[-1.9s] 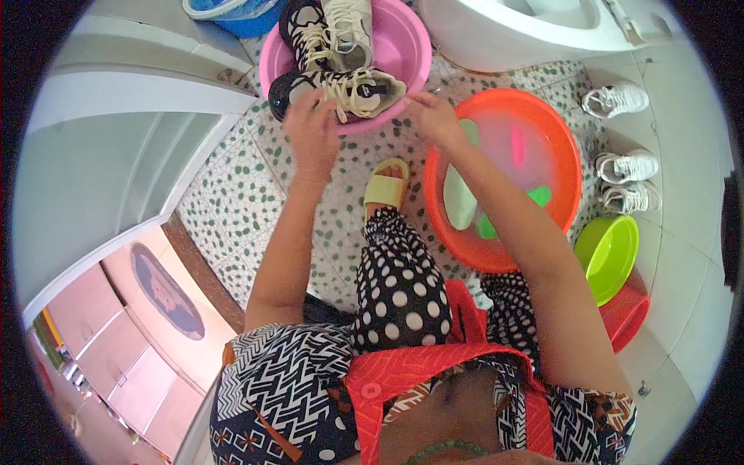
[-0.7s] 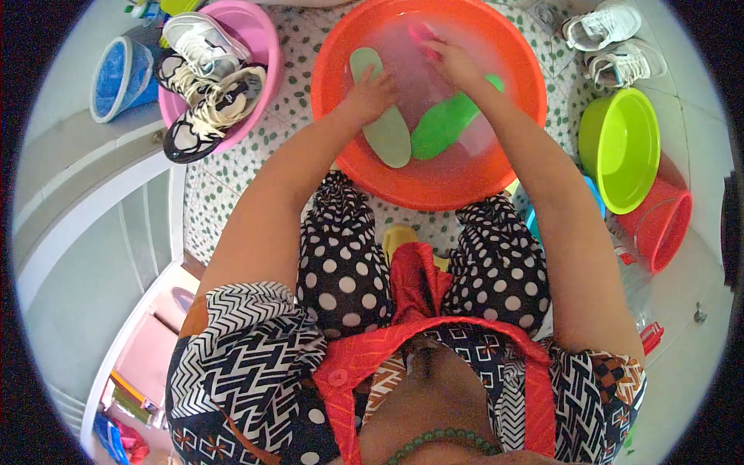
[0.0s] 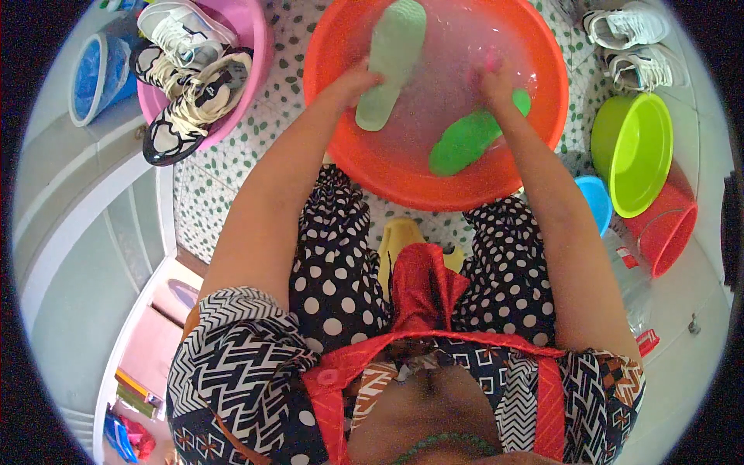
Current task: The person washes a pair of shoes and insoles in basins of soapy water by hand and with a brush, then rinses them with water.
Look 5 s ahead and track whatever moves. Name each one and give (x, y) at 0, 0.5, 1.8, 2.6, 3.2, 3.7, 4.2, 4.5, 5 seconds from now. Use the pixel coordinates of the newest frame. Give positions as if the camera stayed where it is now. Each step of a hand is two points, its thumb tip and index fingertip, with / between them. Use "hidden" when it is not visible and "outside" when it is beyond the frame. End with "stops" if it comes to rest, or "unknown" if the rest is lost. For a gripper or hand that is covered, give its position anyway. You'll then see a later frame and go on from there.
green insole: (391, 64) (419, 59) (395, 70) (404, 95) (372, 82) (389, 104) (387, 123) (388, 128) (398, 107)
pink scrub brush: (491, 63) (418, 92) (391, 120) (417, 72) (383, 115) (428, 72) (395, 106) (397, 82) (456, 52)
left hand: (387, 76)/(391, 62) (399, 57)/(415, 74) (361, 67)/(402, 77) (391, 83)/(411, 92) (375, 74)/(391, 75) (390, 82)/(405, 82) (364, 63)/(401, 73) (368, 62)/(404, 68) (399, 74)/(416, 83)
right hand: (474, 65)/(481, 56) (409, 97)/(425, 72) (384, 118)/(389, 96) (403, 70)/(413, 58) (380, 115)/(384, 92) (415, 71)/(424, 63) (390, 105)/(396, 83) (387, 85)/(394, 64) (441, 46)/(449, 39)

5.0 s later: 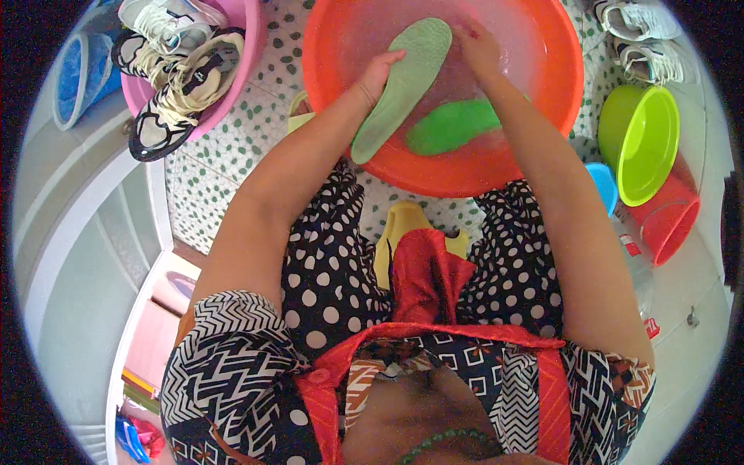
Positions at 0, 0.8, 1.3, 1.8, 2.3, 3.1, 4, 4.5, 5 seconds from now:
green insole: (403, 87) (398, 58) (411, 57) (425, 68) (399, 53) (415, 64) (397, 68) (411, 76) (406, 66)
pink scrub brush: (465, 31) (438, 36) (392, 88) (432, 41) (388, 92) (417, 24) (367, 83) (406, 37) (476, 33)
left hand: (405, 53)/(422, 62) (386, 21)/(429, 34) (377, 38)/(415, 48) (405, 43)/(430, 47) (371, 36)/(408, 40) (400, 39)/(425, 35) (370, 28)/(407, 24) (382, 34)/(405, 37) (405, 50)/(402, 24)
right hand: (450, 24)/(457, 18) (425, 89)/(429, 62) (392, 108)/(394, 71) (424, 47)/(426, 28) (386, 100)/(385, 71) (400, 40)/(404, 18) (373, 97)/(365, 79) (405, 45)/(406, 46) (456, 60)/(454, 41)

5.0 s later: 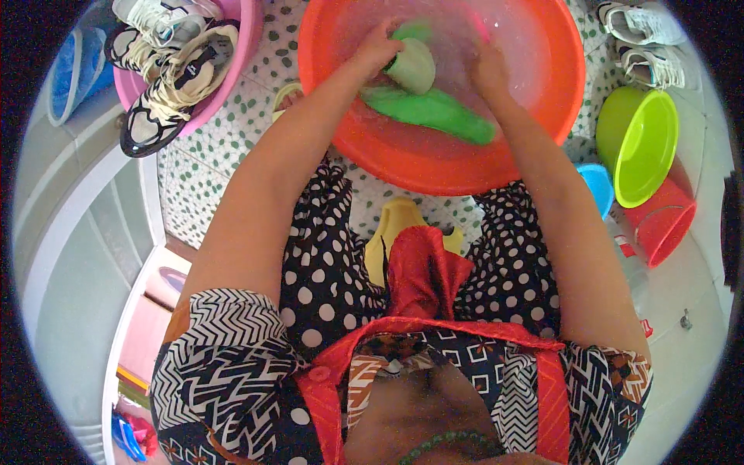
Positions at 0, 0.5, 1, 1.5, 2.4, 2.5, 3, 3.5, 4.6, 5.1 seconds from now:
green insole: (410, 60) (430, 49) (502, 13) stops
green insole: (430, 114) (430, 114) (438, 100) (455, 73) (498, 86) (486, 76) (446, 59) (432, 70) (395, 90) (394, 87)
pink scrub brush: (480, 29) (462, 79) (449, 70) (394, 44) (442, 44) (424, 41) (375, 64) (409, 54) (413, 50) (448, 42)
left hand: (406, 44)/(403, 17) (402, 53)/(410, 60) (419, 71)/(418, 60) (377, 48)/(393, 46) (387, 37)/(423, 48) (383, 38)/(419, 48) (385, 43)/(412, 55) (389, 33)/(417, 48) (384, 33)/(416, 53) (399, 51)/(430, 56)
right hand: (458, 56)/(457, 36) (467, 106)/(461, 83) (442, 73)/(445, 54) (396, 69)/(394, 49) (424, 57)/(425, 40) (407, 64)/(416, 39) (373, 106)/(364, 69) (411, 71)/(404, 51) (408, 65)/(404, 42) (439, 42)/(439, 32)

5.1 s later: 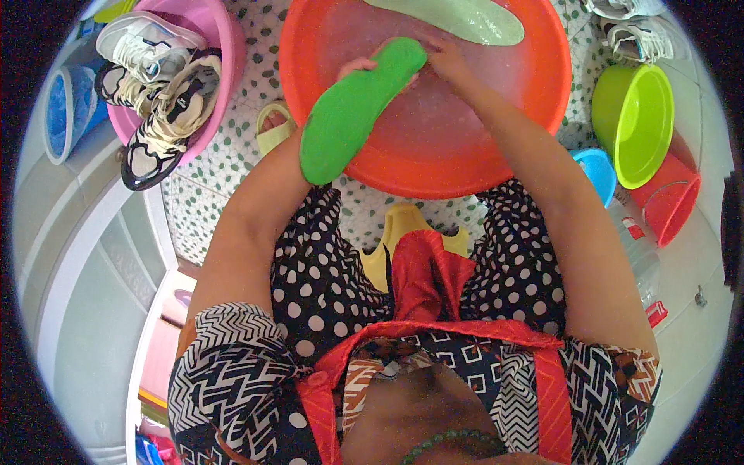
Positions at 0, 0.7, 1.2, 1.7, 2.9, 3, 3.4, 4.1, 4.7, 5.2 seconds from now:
green insole: (358, 108) (434, 23) (384, 37) (396, 60) (392, 55) (395, 52) (401, 86) (375, 79) (399, 111) (385, 121)
pink scrub brush: (425, 46) outside (387, 74) (366, 78) (365, 103) (374, 91) (414, 49) (366, 105) (420, 44) (392, 59)
left hand: (376, 63)/(408, 63) (393, 32)/(400, 1) (369, 65)/(377, 66) (343, 48)/(385, 51) (344, 55)/(390, 66) (348, 57)/(390, 62) (379, 59)/(405, 61) (361, 52)/(390, 58) (393, 58)/(418, 79) (373, 56)/(401, 67)
right hand: (416, 48)/(415, 37) (459, 43)/(463, 19) (411, 90)/(404, 78) (374, 102)/(369, 68) (363, 104)/(368, 75) (370, 93)/(372, 65) (405, 47)/(414, 30) (368, 109)/(367, 76) (405, 44)/(415, 34) (384, 64)/(390, 49)

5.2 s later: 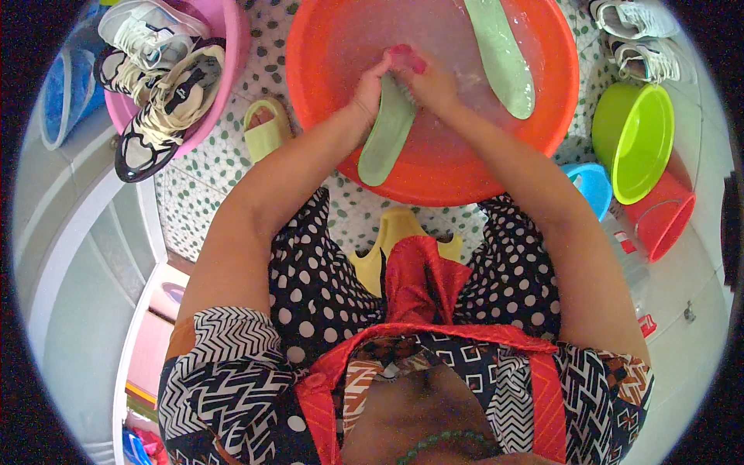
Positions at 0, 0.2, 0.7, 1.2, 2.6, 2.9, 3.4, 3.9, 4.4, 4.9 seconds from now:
green insole: (500, 53) (500, 53) (500, 53) (458, 48) (515, 432) outside (532, 446) (548, 438) (592, 461) (594, 440)
green insole: (389, 122) (395, 119) (385, 83) (399, 96) (570, 107) (589, 125) (643, 74) (667, 141) (623, 217) (612, 199)
pink scrub brush: (406, 60) (421, 46) (436, 138) stops
left hand: (383, 55)/(410, 69) (392, 70)/(406, 72) (377, 63)/(377, 58) (390, 75)/(388, 66) (553, 134)/(558, 93) (549, 149)/(553, 119) (591, 178)/(598, 106) (572, 246)/(599, 156) (574, 239)/(602, 153) (574, 233)/(603, 164)
right hand: (394, 64)/(400, 50) (409, 50)/(417, 37) (465, 100)/(463, 71) (467, 90)/(458, 70) (572, 265)/(556, 246) (573, 257)/(540, 243) unknown

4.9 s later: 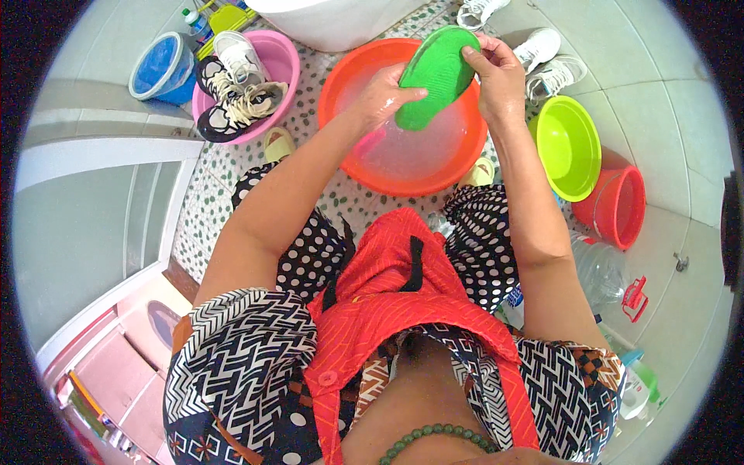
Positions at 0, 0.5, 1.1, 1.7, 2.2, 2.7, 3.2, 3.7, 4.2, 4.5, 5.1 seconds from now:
green insole: (436, 79) (438, 79) (398, 94) (422, 75) (420, 92) (419, 88) (413, 109) (405, 95) (391, 123) (391, 107) (373, 155)
green insole: (430, 72) (434, 74) (395, 92) (418, 66) (415, 83) (416, 82) (410, 104) (408, 85) (391, 123) (391, 107) (373, 155)
left hand: (428, 91)/(433, 74) (429, 87)/(435, 66) (393, 60)/(421, 73) (403, 63)/(412, 51) (421, 77)/(428, 70) (425, 84)/(407, 73) (416, 93)/(402, 98) (356, 32)/(418, 40) (410, 98)/(412, 81) (392, 85)/(393, 79) (404, 130)/(415, 133)
right hand: (466, 49)/(470, 42) (456, 53)/(450, 47) (418, 107)/(403, 93) (436, 70)/(447, 51) (441, 59)/(443, 49) (416, 95)/(408, 82) (393, 127)/(395, 124) (412, 100)/(386, 92) (371, 136)/(371, 129) (378, 125)/(387, 111) (366, 155)/(358, 156)

